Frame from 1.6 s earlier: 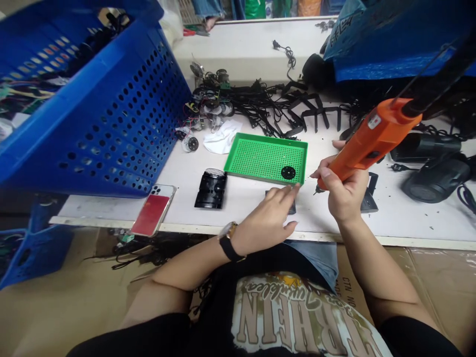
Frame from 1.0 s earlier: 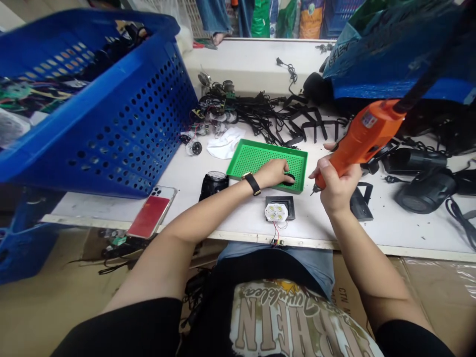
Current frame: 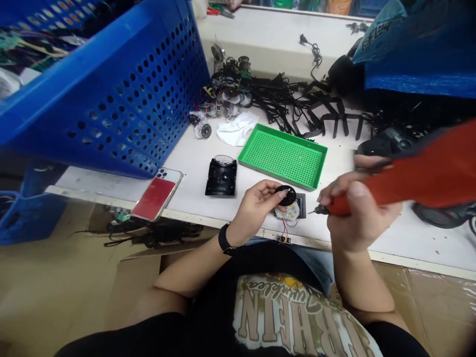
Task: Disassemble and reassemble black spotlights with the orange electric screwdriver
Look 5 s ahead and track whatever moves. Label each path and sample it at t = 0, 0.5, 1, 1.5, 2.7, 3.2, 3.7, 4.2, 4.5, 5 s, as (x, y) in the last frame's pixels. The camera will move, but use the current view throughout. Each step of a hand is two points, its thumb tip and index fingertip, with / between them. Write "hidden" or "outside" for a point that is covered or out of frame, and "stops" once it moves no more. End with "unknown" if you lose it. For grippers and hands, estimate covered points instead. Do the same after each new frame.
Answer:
orange electric screwdriver: (413, 174) (358, 176) (401, 184) (412, 210) (416, 243) (404, 243) (409, 205) (417, 202) (370, 186) (361, 194)
black perforated round disc: (286, 195) (291, 201) (270, 197) (282, 213) (293, 229) (289, 226) (285, 211) (292, 207) (290, 210) (292, 216)
left hand: (290, 192)/(283, 190) (295, 205)/(288, 191) (274, 197)/(269, 186) (280, 215)/(284, 210) (304, 236)/(302, 229) (295, 230)/(297, 229) (292, 225)/(293, 206) (298, 221)/(302, 199) (299, 226)/(296, 202) (308, 236)/(304, 201)
right hand: (346, 180)/(347, 171) (297, 196)/(309, 185) (328, 189)/(333, 181) (339, 205)/(347, 199) (373, 234)/(372, 210) (360, 235)/(364, 213) (332, 201)/(344, 190) (340, 198)/(349, 186) (306, 200)/(317, 193) (299, 210)/(307, 209)

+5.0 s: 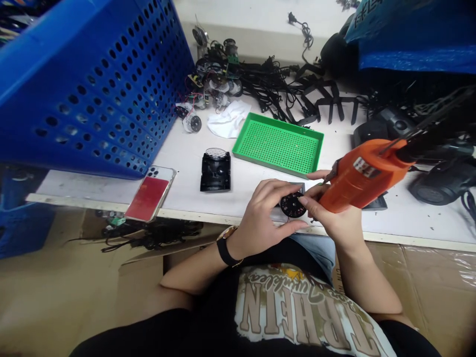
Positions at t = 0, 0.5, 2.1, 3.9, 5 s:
orange electric screwdriver: (362, 177) (411, 176) hidden (365, 193) (402, 116)
white LED module with wired green circuit board: (292, 206) (291, 200) (288, 201) (289, 202) (286, 224)
left hand: (311, 223)/(304, 188) (297, 213)/(293, 190) (304, 208)/(300, 187) (303, 211)/(298, 178) (283, 233)/(285, 206)
right hand: (300, 198)/(308, 196) (327, 185)/(344, 166) unknown

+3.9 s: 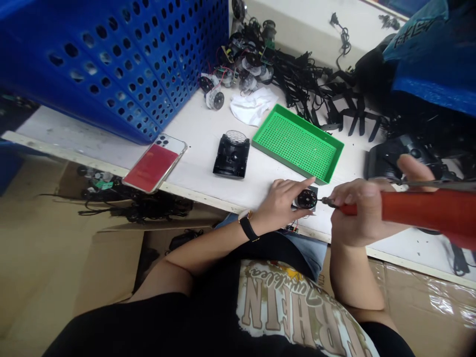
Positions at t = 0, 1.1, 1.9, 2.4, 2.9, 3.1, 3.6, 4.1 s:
orange electric screwdriver: (416, 209) outside stops
black perforated round disc: (306, 199) hidden (300, 241) (383, 290) (350, 221) (341, 201) hidden hidden
white LED module with wired green circuit board: (303, 202) (302, 224) (295, 238) (363, 291) (338, 224) (331, 204) (312, 189) (314, 191)
black spotlight half-shell with clear lens: (231, 156) (231, 156) (231, 156) (232, 159) (292, 190) (305, 202) (303, 205) (305, 208)
left hand: (313, 215)/(317, 182) (299, 232)/(299, 205) (288, 268)/(295, 209) (227, 134)/(230, 136) (300, 181)/(307, 180) (313, 185)/(311, 182) (305, 179)/(307, 179) (306, 182)/(310, 184)
right hand: (372, 180)/(376, 188) (313, 227)/(314, 219) (312, 233)/(300, 219) (354, 319)/(349, 252) unknown

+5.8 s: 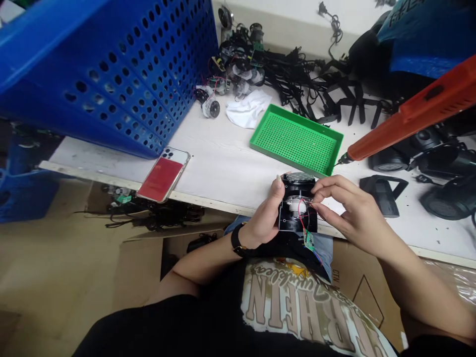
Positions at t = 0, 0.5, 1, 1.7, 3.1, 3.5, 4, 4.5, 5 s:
white LED module with wired green circuit board: (297, 205) (298, 200) (295, 195) (297, 192) (296, 194) stops
left hand: (283, 174)/(303, 175) (285, 174)/(300, 176) (284, 171)/(302, 179) (273, 169)/(313, 175) (276, 171)/(308, 180) (278, 169)/(307, 182) (280, 171)/(306, 183) (283, 172)/(307, 181) (290, 174)/(306, 179)
right hand: (315, 205)/(317, 206) (315, 201)/(316, 205) (306, 194)/(310, 198) (312, 184)/(316, 196) (313, 186)/(311, 196) (314, 187)/(309, 196) (313, 188)/(311, 198) (315, 190)/(313, 201) (325, 184)/(319, 192)

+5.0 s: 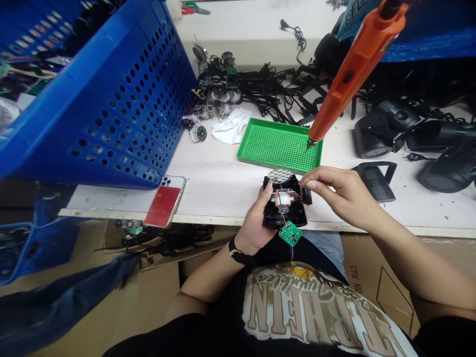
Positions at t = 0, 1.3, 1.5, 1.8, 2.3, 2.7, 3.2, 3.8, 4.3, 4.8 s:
white LED module with wired green circuit board: (283, 198) (288, 207) (286, 207) (289, 211) (290, 210) (289, 206) (289, 206) (283, 200) (277, 175) (277, 188)
black spotlight half-shell with clear lens: (284, 200) (287, 204) (286, 202) (286, 202) (288, 203) (289, 204) (288, 204) (283, 197) (273, 174) (276, 187)
left hand: (274, 179)/(291, 181) (285, 197)/(277, 176) (289, 203)/(276, 176) (293, 212)/(278, 178) (293, 209)/(280, 180) (293, 205)/(282, 179) (280, 194)/(281, 178) (269, 184)/(275, 168) (275, 168)/(252, 145) (275, 184)/(264, 163)
right hand: (305, 182)/(303, 191) (302, 198)/(292, 188) (294, 203)/(289, 186) (295, 208)/(291, 187) (295, 207)/(293, 188) (293, 206)/(292, 189) (307, 202)/(302, 182) (354, 189)/(372, 172) (279, 241)/(284, 214) (310, 210)/(306, 200)

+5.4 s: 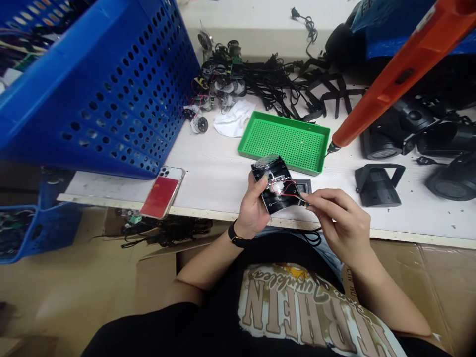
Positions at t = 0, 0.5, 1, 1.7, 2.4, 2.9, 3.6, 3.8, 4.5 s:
black spotlight half-shell with clear lens: (275, 184) (275, 181) (269, 176) (271, 179) (273, 179) (275, 179) stops
left hand: (266, 173)/(270, 162) (267, 168)/(270, 161) (262, 163)/(265, 158) (268, 165)/(267, 159) (268, 164)/(273, 160) (269, 166)/(275, 162) (275, 169)/(278, 166) (272, 168)/(278, 166) (270, 169)/(276, 167)
right hand: (315, 207)/(300, 196) (310, 201)/(304, 195) (295, 193)/(288, 183) (297, 185)/(284, 191) (297, 189)/(285, 198) (283, 197)/(276, 200) (285, 201)/(282, 204) (286, 203)/(277, 203) (284, 198)/(277, 198)

